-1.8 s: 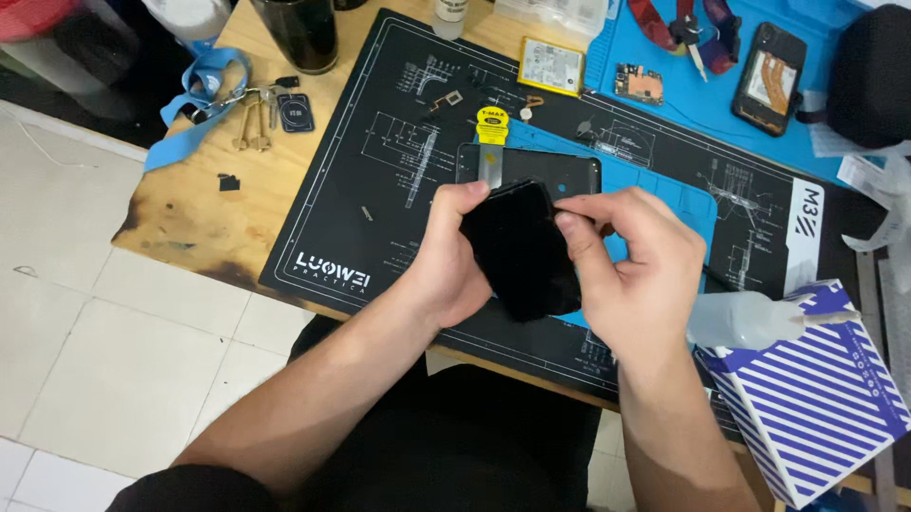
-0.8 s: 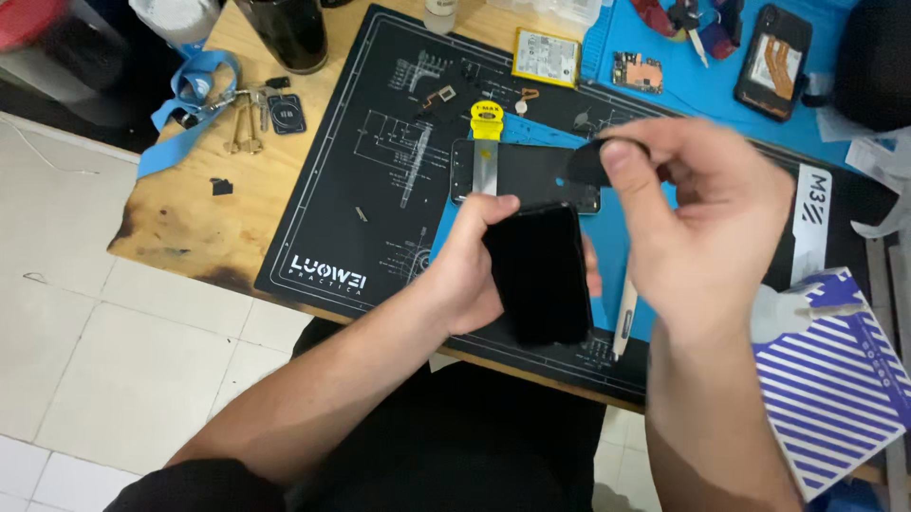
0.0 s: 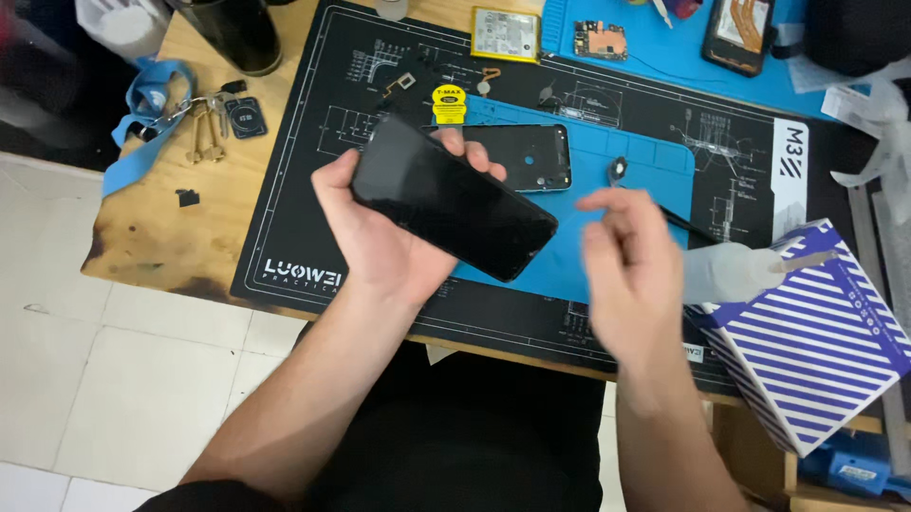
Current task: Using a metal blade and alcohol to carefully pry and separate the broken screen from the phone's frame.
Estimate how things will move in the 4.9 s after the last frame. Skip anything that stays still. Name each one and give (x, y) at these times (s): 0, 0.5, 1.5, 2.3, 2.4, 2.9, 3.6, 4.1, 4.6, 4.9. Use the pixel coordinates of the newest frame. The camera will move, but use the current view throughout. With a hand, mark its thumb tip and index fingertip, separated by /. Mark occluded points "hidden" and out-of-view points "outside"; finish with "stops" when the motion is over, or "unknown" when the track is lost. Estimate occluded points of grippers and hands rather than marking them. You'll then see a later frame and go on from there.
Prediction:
broken black phone screen: (453, 198) (446, 199) (448, 226) (465, 219) (479, 217) (480, 214) (510, 205) (516, 204) (530, 198) (552, 196)
gray metal phone frame: (453, 198) (446, 199) (455, 201) (469, 201) (468, 203) (466, 211) (464, 220) (479, 218) (482, 214) (490, 222)
thin metal prying blade: (574, 238) (577, 292) hidden (601, 257) hidden hidden hidden hidden hidden hidden
left hand: (351, 155)/(444, 164) (339, 173)/(449, 175) (328, 197)/(455, 190) (355, 187)/(462, 158) (363, 173)/(464, 163) (329, 203)/(462, 154) (464, 226)/(467, 173) (490, 237)/(463, 164) (496, 238)/(441, 117) (497, 233)/(454, 138)
right hand: (597, 235)/(580, 216) (532, 262)/(552, 213) (535, 266)/(560, 257) (560, 244)/(557, 250) (567, 236)/(559, 236) (573, 229)/(559, 221) (532, 269)/(549, 189) (541, 262)/(557, 188) (558, 256)/(580, 178) (580, 248)/(595, 169)

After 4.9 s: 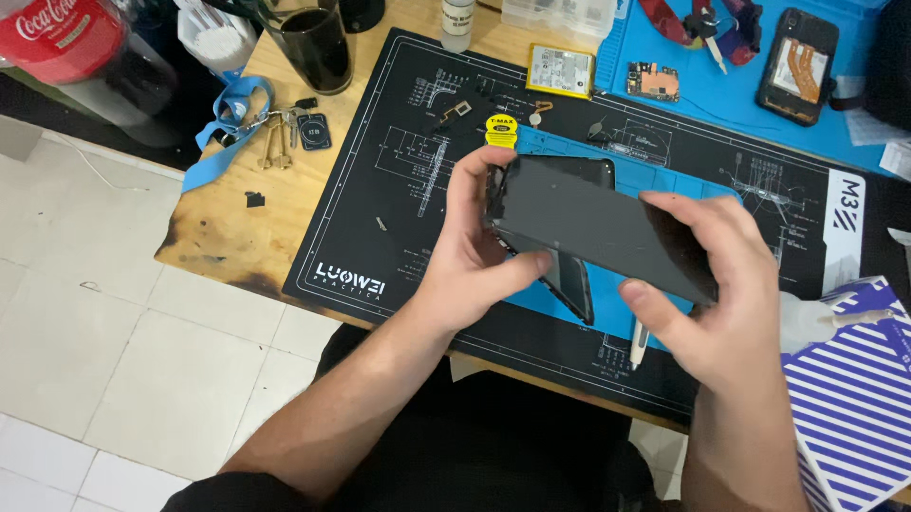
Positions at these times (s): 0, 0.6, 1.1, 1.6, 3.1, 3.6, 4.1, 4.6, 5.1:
broken black phone screen: (604, 230) (578, 242) (594, 239) (589, 242) (579, 245) (584, 244) (575, 240) stops
gray metal phone frame: (541, 250) (510, 258) (512, 258) (511, 253) (514, 252) (516, 247) (512, 256) (498, 240) (493, 238)
left hand: (547, 262)/(514, 169) (502, 232)/(502, 165) (507, 228)/(503, 165) (512, 225)/(495, 165) (513, 223)/(493, 167) (508, 215)/(493, 164) (453, 186)/(505, 145) (439, 179)/(472, 150) (460, 188)/(479, 139)
right hand: (629, 284)/(649, 207) (597, 300)/(625, 226) (614, 296)/(646, 223) (607, 302)/(644, 228) (601, 304)/(630, 239) (608, 305)/(630, 240) (593, 307)/(616, 243) (581, 316)/(625, 247) (589, 310)/(619, 243)

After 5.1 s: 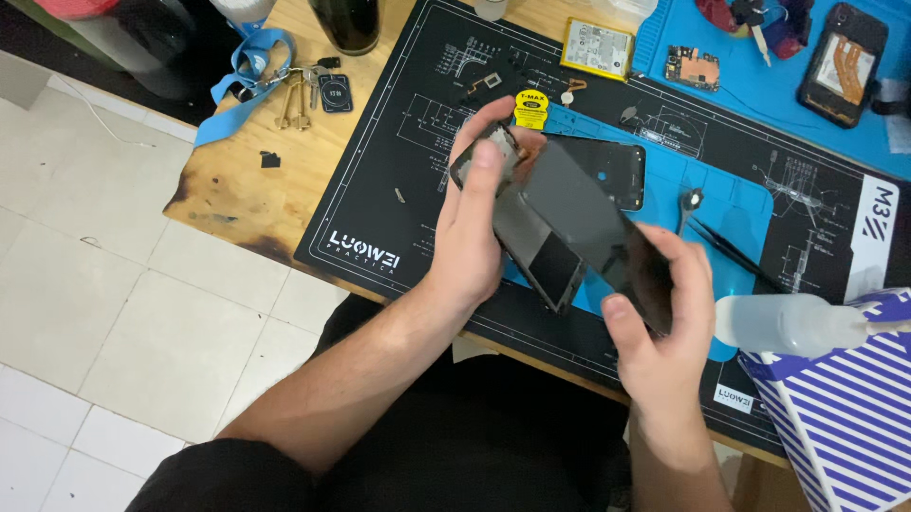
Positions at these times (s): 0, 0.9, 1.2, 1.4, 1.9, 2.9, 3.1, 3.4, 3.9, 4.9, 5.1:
broken black phone screen: (598, 235) (569, 256) (574, 260) (581, 260) (560, 240) (608, 235) hidden hidden hidden hidden hidden
gray metal phone frame: (520, 220) (523, 233) (522, 227) (518, 225) (515, 223) (575, 192) (588, 192) (589, 183) (557, 219) (537, 225) (550, 210)
left hand: (492, 164)/(513, 116) (486, 150)/(554, 128) (482, 151)/(545, 125) (462, 137)/(538, 120) (464, 126)/(538, 119) (546, 202)/(531, 144) (568, 262)/(547, 159) (555, 247)/(554, 191) (472, 157)/(503, 154) (517, 125)/(519, 94) (501, 115)/(501, 91)
right hand: (610, 302)/(646, 237) (535, 209)/(519, 170) (536, 206)/(534, 186) (549, 202)/(524, 193) (526, 185)/(512, 190) (611, 143)/(594, 138) (607, 144)/(598, 140) (612, 137)/(610, 130) (588, 157)/(574, 160) (546, 177)/(541, 179) (543, 186)/(552, 176)

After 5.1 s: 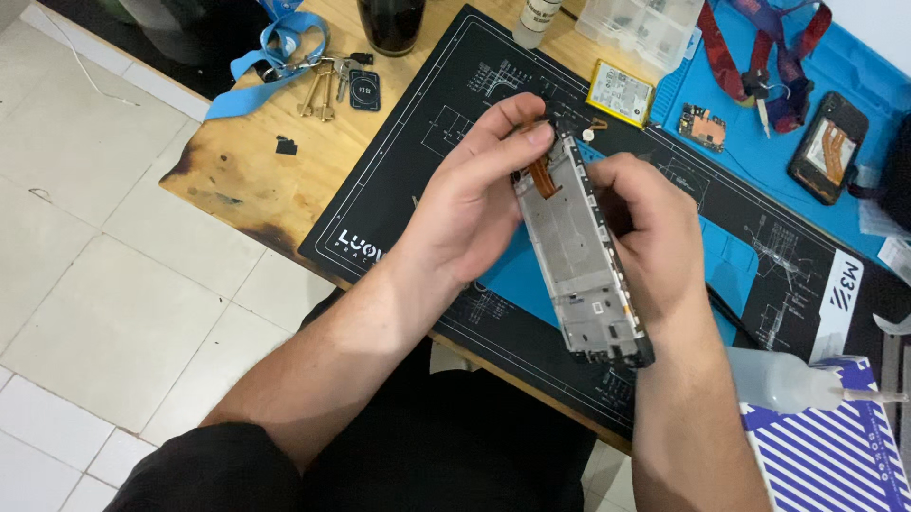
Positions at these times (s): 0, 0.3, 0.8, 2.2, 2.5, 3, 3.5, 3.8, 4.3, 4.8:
broken black phone screen: hidden (593, 279) (596, 275) (711, 256) (757, 190) (725, 181) (694, 190) (671, 204) (614, 188) (610, 176)
gray metal phone frame: (578, 239) (527, 235) (435, 270) (548, 293) (519, 282) (536, 309) (580, 329) stops
thin metal prying blade: hidden hidden hidden hidden hidden (896, 255) (860, 239) (805, 232) hidden hidden
left hand: (544, 140)/(544, 116) (510, 136)/(515, 112) (468, 158)/(467, 181) (601, 155)/(585, 201) (551, 209)/(537, 204) (490, 254)/(503, 235) (532, 294)/(533, 160) (619, 273)/(649, 162) (612, 223)/(654, 216) (605, 198)/(654, 193)
right hand: (566, 213)/(576, 205) (596, 209)/(587, 207) (601, 189)/(597, 191) (749, 239)/(775, 244) (897, 201)/outside (880, 192)/outside (828, 178)/(863, 170) (772, 182)/(774, 161) (763, 191)/(711, 222) (708, 189)/(697, 220)

